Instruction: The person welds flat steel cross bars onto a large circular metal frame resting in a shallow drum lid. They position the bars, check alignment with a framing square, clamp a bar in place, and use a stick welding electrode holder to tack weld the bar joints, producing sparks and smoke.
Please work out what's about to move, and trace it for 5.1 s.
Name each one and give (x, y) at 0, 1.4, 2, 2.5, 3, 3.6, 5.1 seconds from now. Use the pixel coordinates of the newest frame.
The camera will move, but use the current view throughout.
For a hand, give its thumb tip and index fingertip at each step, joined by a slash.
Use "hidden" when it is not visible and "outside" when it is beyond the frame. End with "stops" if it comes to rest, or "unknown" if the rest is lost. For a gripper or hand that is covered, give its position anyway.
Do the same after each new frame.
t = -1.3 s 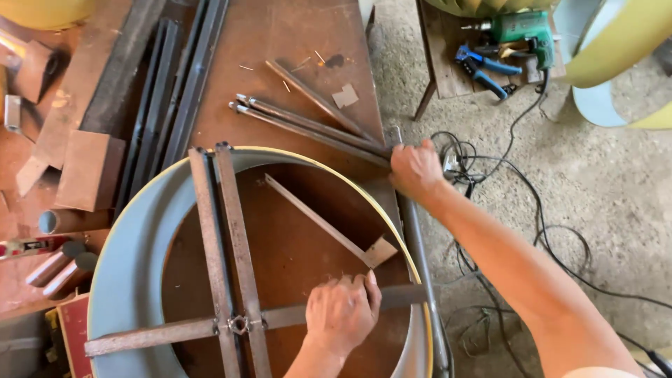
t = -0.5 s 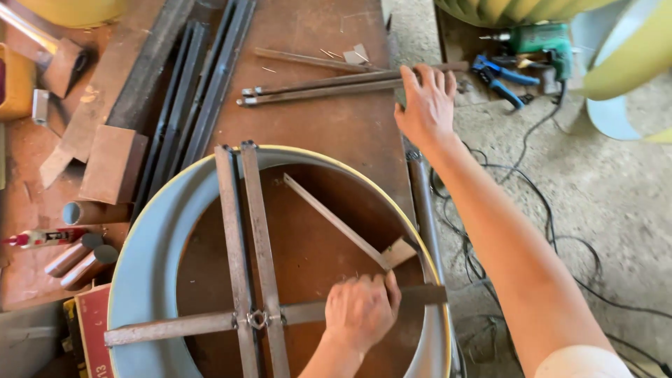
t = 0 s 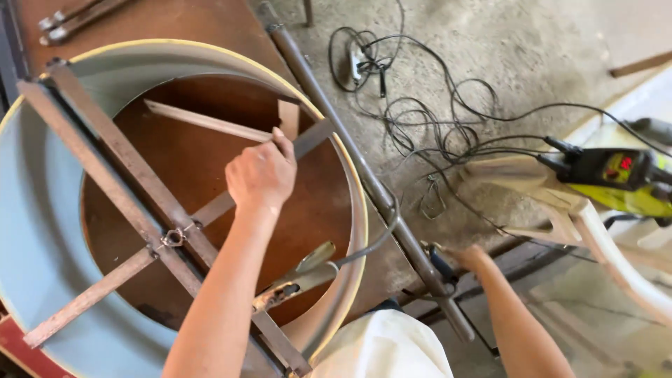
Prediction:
welding electrode holder with blue handle: (441, 262) (381, 261) (373, 245) (377, 247) (376, 249) stops
left hand: (282, 133)/(278, 165) (274, 129)/(272, 152) (272, 132)/(272, 159) (272, 134)/(270, 161) (271, 133)/(272, 161) (269, 136)/(270, 167) (269, 138)/(271, 168)
right hand: (446, 248)/(467, 258) (379, 298)/(390, 281) (370, 276)/(383, 263) (371, 282)/(385, 270) (370, 280)/(385, 268) stops

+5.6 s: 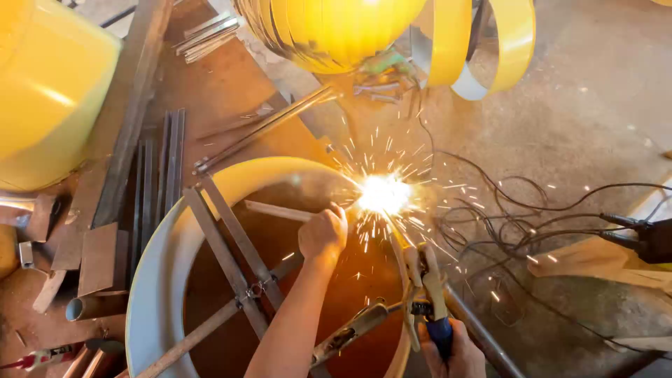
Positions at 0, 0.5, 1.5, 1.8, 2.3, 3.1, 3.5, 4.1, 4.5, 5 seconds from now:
welding electrode holder with blue handle: (428, 302) (426, 299) (504, 334) outside outside outside outside stops
left hand: (334, 203)/(333, 228) (332, 203)/(332, 228) (327, 200)/(327, 220) (326, 200)/(324, 216) outside outside outside outside outside outside
right hand: (426, 334)/(435, 320) (423, 330)/(437, 320) (489, 350)/(493, 352) (542, 344)/(539, 352) (519, 333)/(519, 336) (540, 331)/(546, 338) (539, 324)/(546, 331) (540, 320)/(543, 324) (589, 354)/(627, 357) outside

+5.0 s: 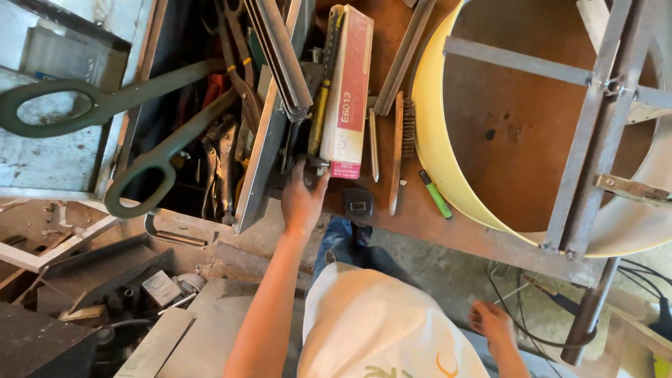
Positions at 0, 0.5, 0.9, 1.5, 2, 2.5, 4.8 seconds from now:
chipping hammer with triangular steel head: (373, 139) (373, 139) (370, 123) (376, 136) (312, 148) (323, 153) (568, 110)
wooden wire brush: (400, 147) (400, 147) (400, 147) (400, 147) (400, 147) (343, 155) (397, 187)
left hand: (328, 174)/(302, 158) (328, 222)/(319, 217) (323, 220)/(315, 217) (329, 183)/(324, 177) (321, 167)/(320, 172) (319, 188)/(312, 170) (530, 108)/(546, 95)
right hand: (478, 303)/(476, 306) (395, 218)/(398, 213) (369, 153)/(374, 151) (383, 161)/(389, 177) (354, 210)/(357, 210) (341, 212)/(352, 205) unknown

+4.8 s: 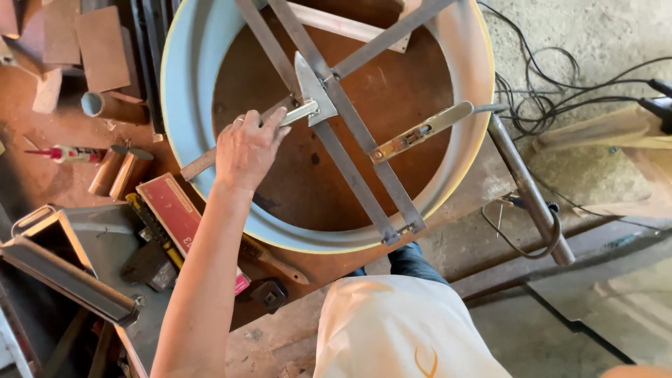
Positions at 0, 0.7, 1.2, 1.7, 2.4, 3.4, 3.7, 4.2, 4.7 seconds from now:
welding electrode holder with blue handle: (513, 201) (513, 201) (513, 201) (580, 180) (419, 179) (391, 164) (394, 171) (400, 176) (395, 173)
chipping hammer with triangular steel head: (302, 109) (299, 109) (298, 112) (296, 115) (296, 123) stops
left hand: (284, 130)/(282, 111) (284, 123)/(276, 109) (282, 129)/(274, 115) (283, 127)/(270, 119) (284, 134)/(273, 130) (283, 136)/(277, 131) (286, 143)/(277, 134) (285, 139)/(272, 139) (281, 143)/(274, 141)

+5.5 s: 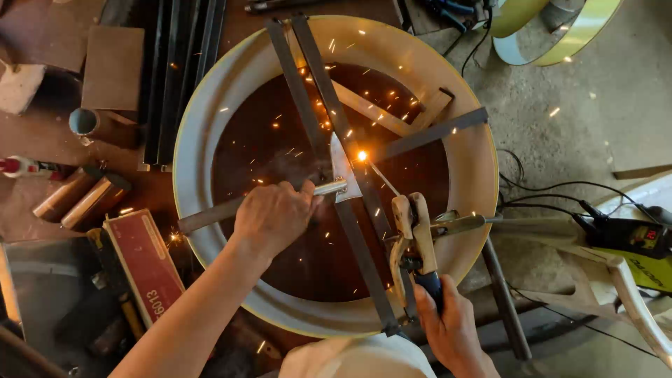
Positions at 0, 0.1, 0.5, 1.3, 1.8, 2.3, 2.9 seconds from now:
left hand: (316, 201)/(298, 197) (315, 200)/(299, 194) (304, 198)/(300, 202) (314, 201)/(300, 193) (296, 208)/(290, 215) (316, 202)/(303, 191) (313, 200)/(300, 192)

